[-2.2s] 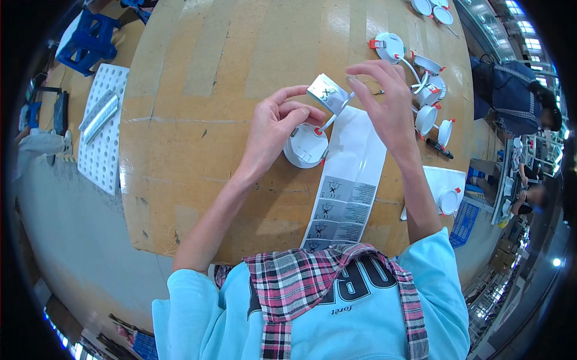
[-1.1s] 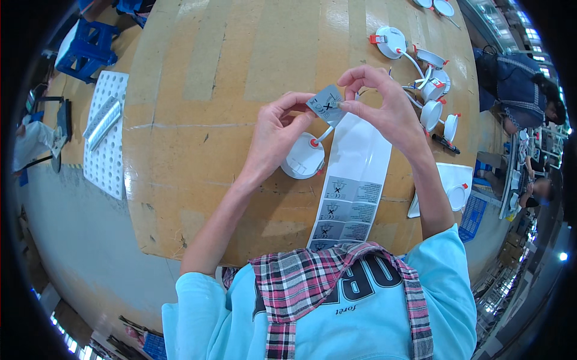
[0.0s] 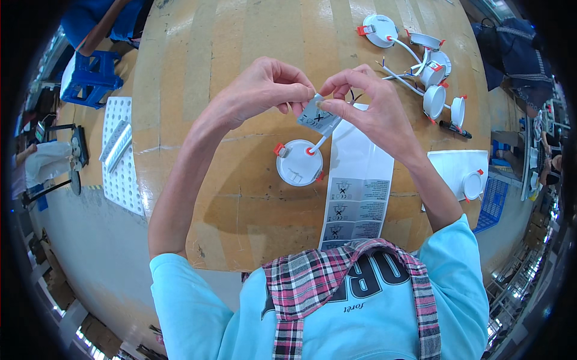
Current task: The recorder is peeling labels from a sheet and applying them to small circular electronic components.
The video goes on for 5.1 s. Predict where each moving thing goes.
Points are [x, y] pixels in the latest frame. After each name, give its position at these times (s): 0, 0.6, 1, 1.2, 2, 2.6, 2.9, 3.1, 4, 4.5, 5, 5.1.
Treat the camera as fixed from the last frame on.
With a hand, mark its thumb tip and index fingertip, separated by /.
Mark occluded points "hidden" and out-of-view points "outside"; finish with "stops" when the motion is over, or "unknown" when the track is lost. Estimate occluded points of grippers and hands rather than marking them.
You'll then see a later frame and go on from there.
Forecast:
white round downlight with cable: [299, 163] [299, 163] [299, 163] [301, 145] [317, 144] stops
silver printed label: [318, 116] [322, 116] [318, 115] [317, 98] [334, 82] [347, 111] [350, 121] [353, 101] [356, 106] [352, 102] stops
left hand: [314, 94]/[311, 102] [320, 95]/[315, 103] [319, 93]/[314, 103] [305, 87]/[300, 95] [319, 58]/[326, 77] [336, 85]/[338, 94] [339, 93]/[338, 102] [346, 95]/[344, 105] [343, 92]/[347, 96] [343, 90]/[347, 91] [341, 92]/[347, 86] [340, 93]/[347, 86]
right hand: [325, 107]/[327, 94] [333, 101]/[334, 93] [335, 103]/[336, 98] [341, 120]/[342, 116] [348, 111]/[345, 83] [361, 133]/[358, 123] [365, 151]/[355, 145] [368, 135]/[357, 116] [368, 106]/[368, 97] [363, 96]/[360, 90] [360, 96]/[362, 75] [360, 96]/[363, 74]

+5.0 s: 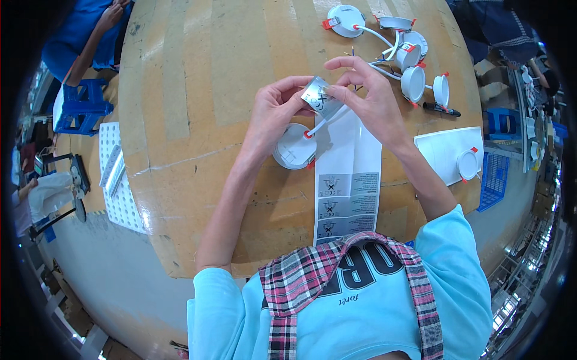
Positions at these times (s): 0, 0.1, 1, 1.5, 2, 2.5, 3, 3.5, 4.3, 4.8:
silver printed label: [321, 98] [321, 99] [321, 97] [326, 96] [323, 96] [315, 98] [307, 94] [303, 91] [298, 99] [301, 102]
left hand: [311, 90]/[318, 83] [310, 91]/[318, 83] [310, 91]/[317, 82] [300, 85]/[312, 88] [311, 112]/[319, 98] [296, 93]/[303, 92] [293, 84]/[298, 88] [287, 85]/[291, 91] [280, 93]/[283, 100] [275, 96]/[288, 96]
right hand: [330, 90]/[330, 69] [330, 90]/[330, 68] [328, 89]/[333, 67] [329, 89]/[335, 67] [329, 89]/[335, 66] [320, 89]/[323, 70] [313, 87]/[318, 70] [313, 90]/[314, 76] [311, 104]/[302, 77] [317, 103]/[312, 75]

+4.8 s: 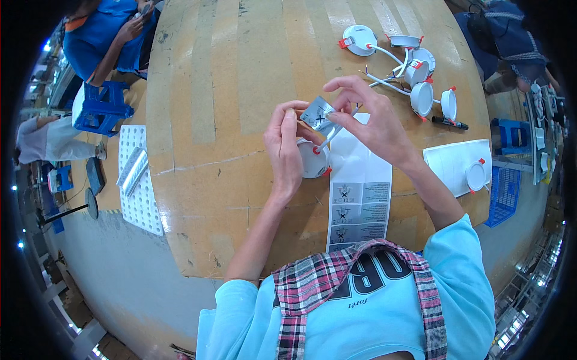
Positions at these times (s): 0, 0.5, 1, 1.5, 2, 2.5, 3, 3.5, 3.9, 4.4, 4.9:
silver printed label: [318, 115] [316, 132] [318, 134] [325, 132] [327, 136] [321, 141] [317, 139] [320, 151] [320, 146] [331, 142] [334, 142]
left hand: [296, 109]/[307, 109] [314, 123]/[323, 111] [315, 126]/[321, 122] [318, 123]/[321, 121] [316, 125]/[327, 114] [321, 110]/[312, 130] [321, 123]/[314, 132] [316, 106]/[307, 118] [325, 132]/[313, 142] [325, 122]/[317, 122] [334, 126]/[329, 128]
right hand: [333, 116]/[328, 91] [330, 129]/[322, 91] [334, 137]/[327, 105] [338, 146]/[335, 133] [339, 141]/[337, 108] [334, 143]/[326, 111] [329, 148]/[322, 115] [334, 163]/[326, 153] [333, 154]/[331, 134] [343, 167]/[339, 163] [344, 144]/[345, 121]

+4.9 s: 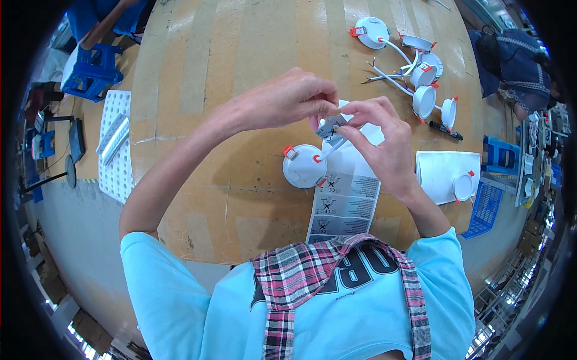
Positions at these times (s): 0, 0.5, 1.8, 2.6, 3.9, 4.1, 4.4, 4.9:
white round downlight with cable: [305, 166] [296, 157] [305, 153] stops
silver printed label: [332, 129] [330, 126] [333, 129] [343, 123] [345, 113] stops
left hand: [335, 111]/[328, 113] [328, 103]/[320, 105] [326, 114]/[323, 118] [341, 123]/[343, 118] [335, 114]/[341, 110] [332, 113]/[338, 110] stops
right hand: [343, 133]/[348, 109] [344, 136]/[346, 131] [352, 158]/[351, 152] [354, 126]/[356, 113] [353, 120]/[356, 86] [352, 120]/[355, 85] [354, 124]/[357, 87] [353, 118]/[349, 82]

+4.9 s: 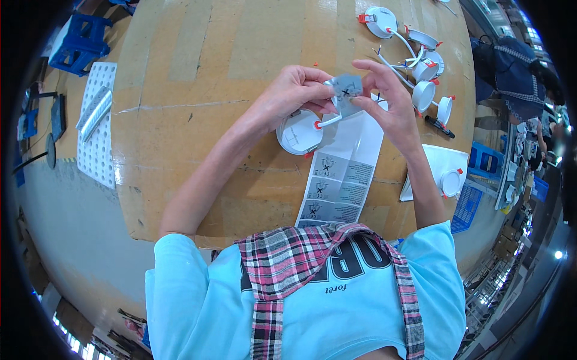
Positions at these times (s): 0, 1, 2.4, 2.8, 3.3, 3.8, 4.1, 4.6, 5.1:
silver printed label: [347, 95] [341, 93] [342, 93] [342, 92] [343, 92] [344, 92] [344, 93] [344, 92] [339, 83]
right hand: [355, 101]/[357, 64] [344, 107]/[348, 67] [356, 97]/[364, 71] [355, 92]/[364, 68] [354, 91]/[364, 68] [350, 92]/[363, 68] [347, 91]/[364, 66] [350, 88]/[365, 65] [352, 88]/[362, 64]

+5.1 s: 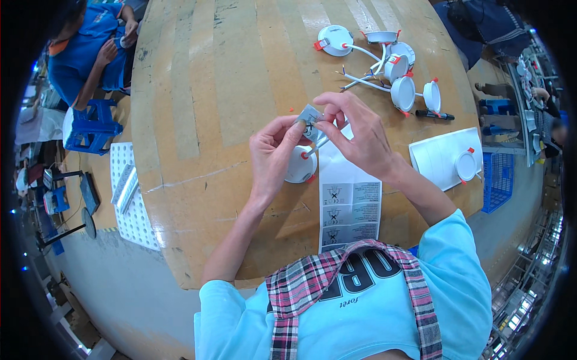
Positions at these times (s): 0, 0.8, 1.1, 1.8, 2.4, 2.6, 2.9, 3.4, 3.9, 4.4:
white round downlight with cable: [300, 164] [300, 164] [300, 164] [300, 164] [300, 164] [292, 166] [297, 170] [299, 162] [224, 82] [144, 16]
silver printed label: [311, 123] [318, 134] [307, 124] [292, 119] [298, 118] [298, 122] [296, 123] [311, 114] [230, 37] outside
left hand: [302, 124]/[307, 120] [303, 118]/[304, 118] [287, 109]/[289, 112] [291, 107]/[295, 111] [292, 107]/[295, 112] [284, 110]/[287, 112] [305, 153]/[299, 145] [309, 152]/[305, 146] [240, 93]/[231, 72] [261, 48]/[252, 31]
right hand: [323, 123]/[321, 99] [317, 125]/[318, 116] [336, 101]/[336, 86] [307, 119]/[308, 124] [304, 134]/[302, 131] [305, 130]/[301, 134] [316, 119]/[309, 130] [315, 128]/[312, 125] [353, 94]/[344, 85] [372, 88]/[362, 81]

